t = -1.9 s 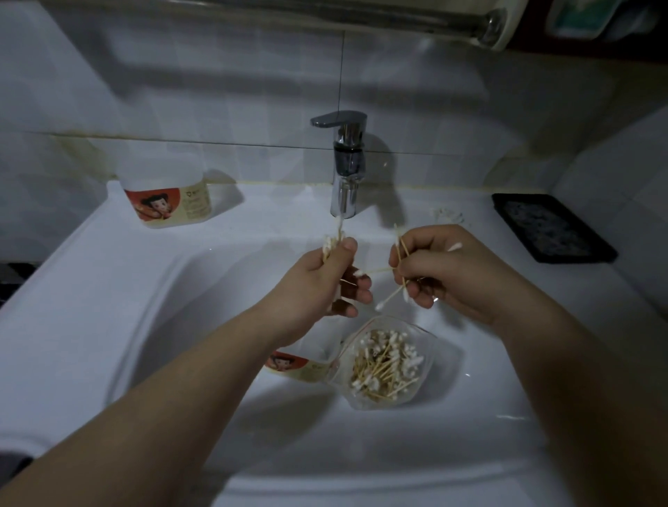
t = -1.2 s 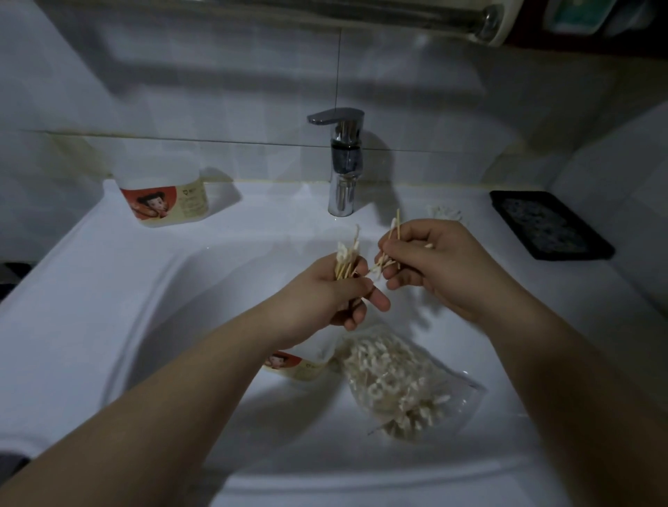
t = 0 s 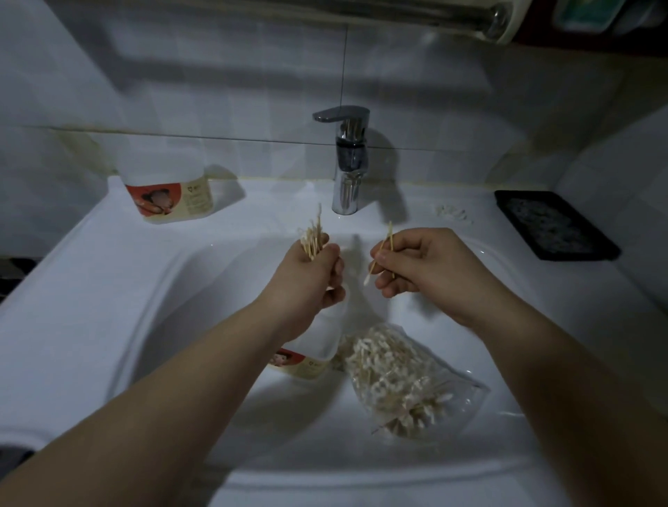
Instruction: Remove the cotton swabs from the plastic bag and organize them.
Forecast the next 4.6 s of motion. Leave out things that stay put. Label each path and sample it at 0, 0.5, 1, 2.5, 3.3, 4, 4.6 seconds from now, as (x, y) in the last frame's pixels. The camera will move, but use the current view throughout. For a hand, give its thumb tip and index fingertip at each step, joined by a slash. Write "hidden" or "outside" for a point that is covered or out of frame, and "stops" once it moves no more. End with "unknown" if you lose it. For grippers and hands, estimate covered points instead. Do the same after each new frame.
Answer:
bundle of cotton swabs: (312, 241) (339, 258) (311, 241) (327, 262) (340, 263) (340, 272) (329, 269)
clear plastic bag of cotton swabs: (404, 382) (404, 382) (404, 382) (404, 382) (386, 320) (375, 334) (373, 329)
left hand: (335, 244)/(339, 252) (366, 255)/(370, 267) (338, 241)/(348, 246) (354, 265)/(350, 275) (370, 283)/(363, 280) (360, 294)/(362, 301) (353, 280)/(349, 284)
right hand: (381, 257)/(375, 261) (373, 276)/(359, 279) (361, 276)/(353, 266) (416, 401)/(361, 324) (372, 262)/(379, 249) (363, 308)/(376, 306) (377, 271)/(379, 267)

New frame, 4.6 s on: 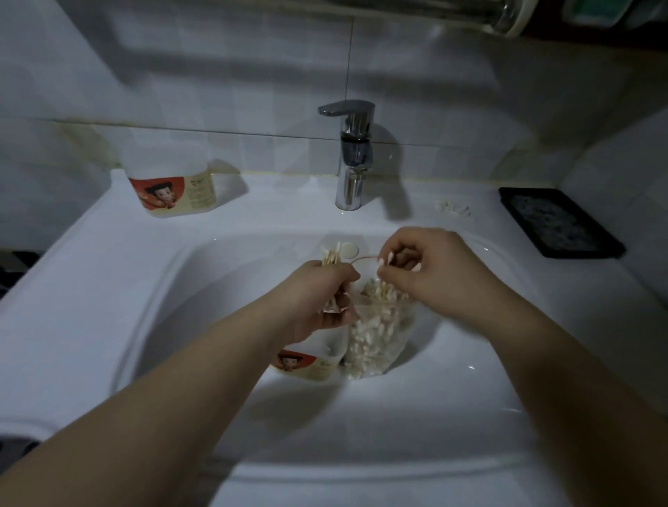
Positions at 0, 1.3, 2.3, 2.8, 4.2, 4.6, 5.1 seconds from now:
bundle of cotton swabs: (332, 264) (347, 259) (330, 243) (308, 227) (343, 253) (348, 256) (330, 240)
left hand: (356, 276)/(352, 280) (383, 267)/(369, 269) (341, 244)/(356, 247) (334, 216)/(332, 236) (358, 259)/(363, 275) (369, 257)/(376, 273) (352, 230)/(350, 261)
right hand: (380, 266)/(383, 263) (383, 263)/(382, 256) (397, 253)/(396, 243) (384, 263)/(381, 253) (394, 247)/(391, 240) (388, 249)/(388, 242) (387, 252)/(385, 246)

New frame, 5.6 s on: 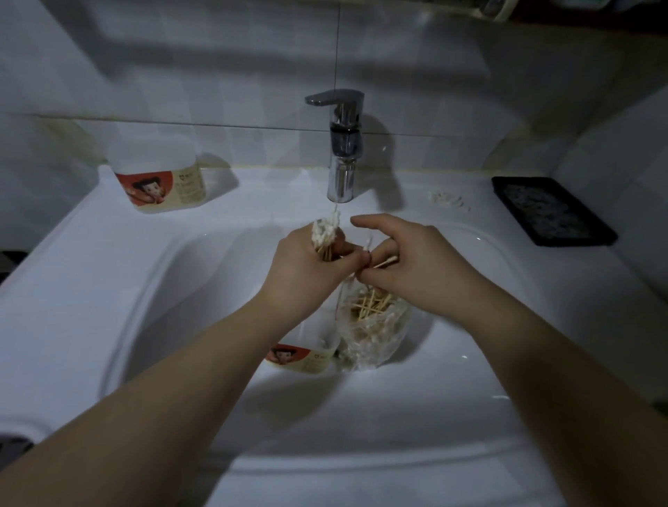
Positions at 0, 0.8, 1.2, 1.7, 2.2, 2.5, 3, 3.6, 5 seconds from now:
bundle of cotton swabs: (325, 238) (307, 222) (333, 238) (345, 245) (332, 244) (336, 250) (339, 250) (343, 254) (328, 253)
left hand: (364, 254)/(340, 259) (330, 217)/(334, 226) (363, 242)/(367, 257) (368, 248)/(370, 270) (360, 237)/(366, 248) (364, 246)/(370, 259) (363, 247)/(371, 256) (369, 253)/(374, 264) (343, 272)/(333, 271)
right hand: (361, 272)/(351, 215) (379, 249)/(366, 251) (378, 252)/(365, 247) (387, 220)/(380, 207) (339, 293)/(343, 199) (323, 324)/(331, 197) (337, 294)/(339, 204) (339, 293)/(322, 222) (369, 266)/(360, 264)

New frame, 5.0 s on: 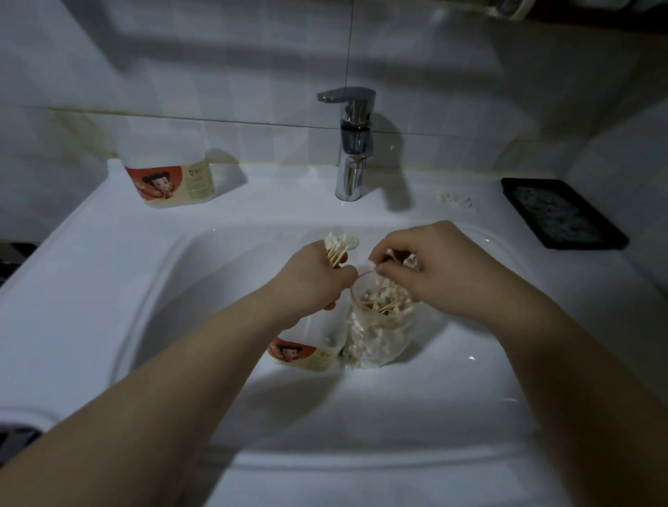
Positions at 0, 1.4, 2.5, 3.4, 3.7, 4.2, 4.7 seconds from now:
bundle of cotton swabs: (336, 251) (357, 254) (343, 245) (338, 288) (341, 304) (340, 308) (316, 223)
left hand: (351, 270)/(341, 269) (361, 271)/(361, 262) (381, 251)/(372, 267) (345, 322)/(327, 313) (338, 337)/(327, 322) (329, 338)/(325, 322) (328, 243)/(320, 241)
right hand: (378, 265)/(369, 263) (398, 237)/(392, 233) (386, 236)/(380, 221) (387, 305)/(363, 292) (383, 314)/(362, 291) (384, 314)/(359, 293) (361, 273)/(369, 266)

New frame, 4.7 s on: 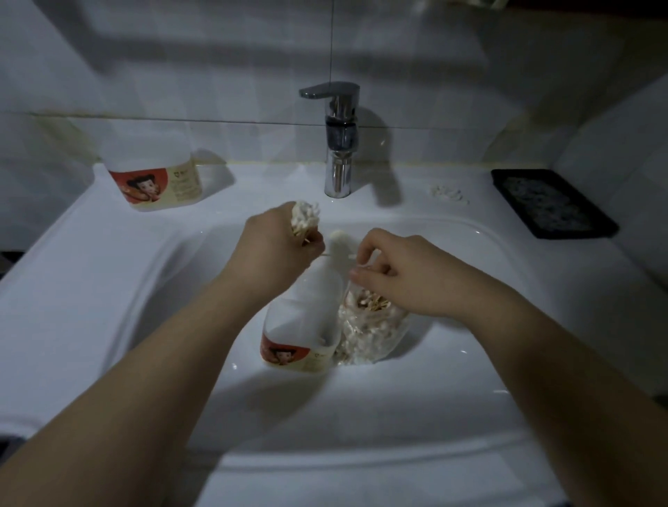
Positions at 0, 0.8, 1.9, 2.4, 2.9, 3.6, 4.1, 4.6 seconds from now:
bundle of cotton swabs: (304, 222) (321, 236) (308, 227) (318, 233) (315, 231) (334, 237) (336, 252) (339, 250)
left hand: (316, 241)/(308, 240) (358, 245)/(351, 259) (341, 223)/(330, 248) (346, 231)/(347, 255) (346, 235)/(340, 253) (360, 236)/(351, 259) (357, 263)/(342, 274) (367, 269)/(352, 264)
right hand: (350, 270)/(358, 263) (356, 246)/(362, 275) (342, 293)/(340, 303) (352, 273)/(354, 280) (353, 266)/(363, 282) (358, 298)/(352, 289) (378, 274)/(369, 274) (368, 275)/(363, 276)

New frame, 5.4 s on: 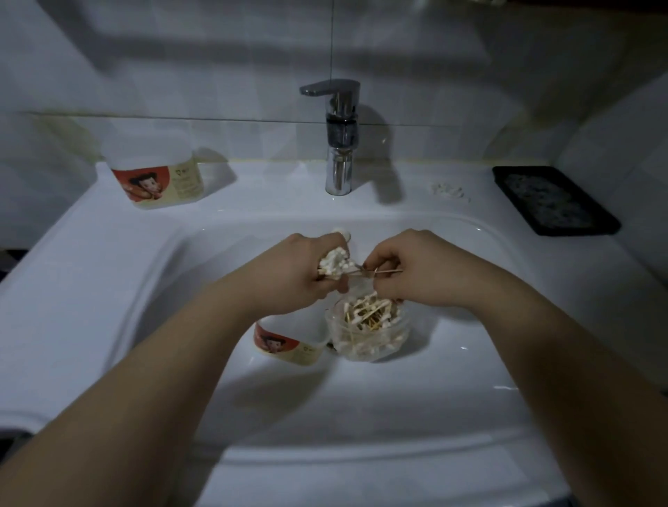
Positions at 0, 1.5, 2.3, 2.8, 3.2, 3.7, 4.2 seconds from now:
bundle of cotton swabs: (335, 263) (345, 254) (321, 233) (294, 221) (319, 228) (328, 236) (314, 229)
left hand: (341, 280)/(346, 269) (365, 270)/(353, 264) (344, 226)/(338, 252) (320, 208)/(325, 229) (344, 225)/(349, 246) (359, 235)/(359, 256) (340, 218)/(348, 232)
right hand: (378, 285)/(360, 273) (365, 234)/(364, 223) (365, 245)/(362, 229) (357, 271)/(348, 252) (378, 226)/(363, 219) (361, 227)/(353, 215) (355, 276)/(353, 257)

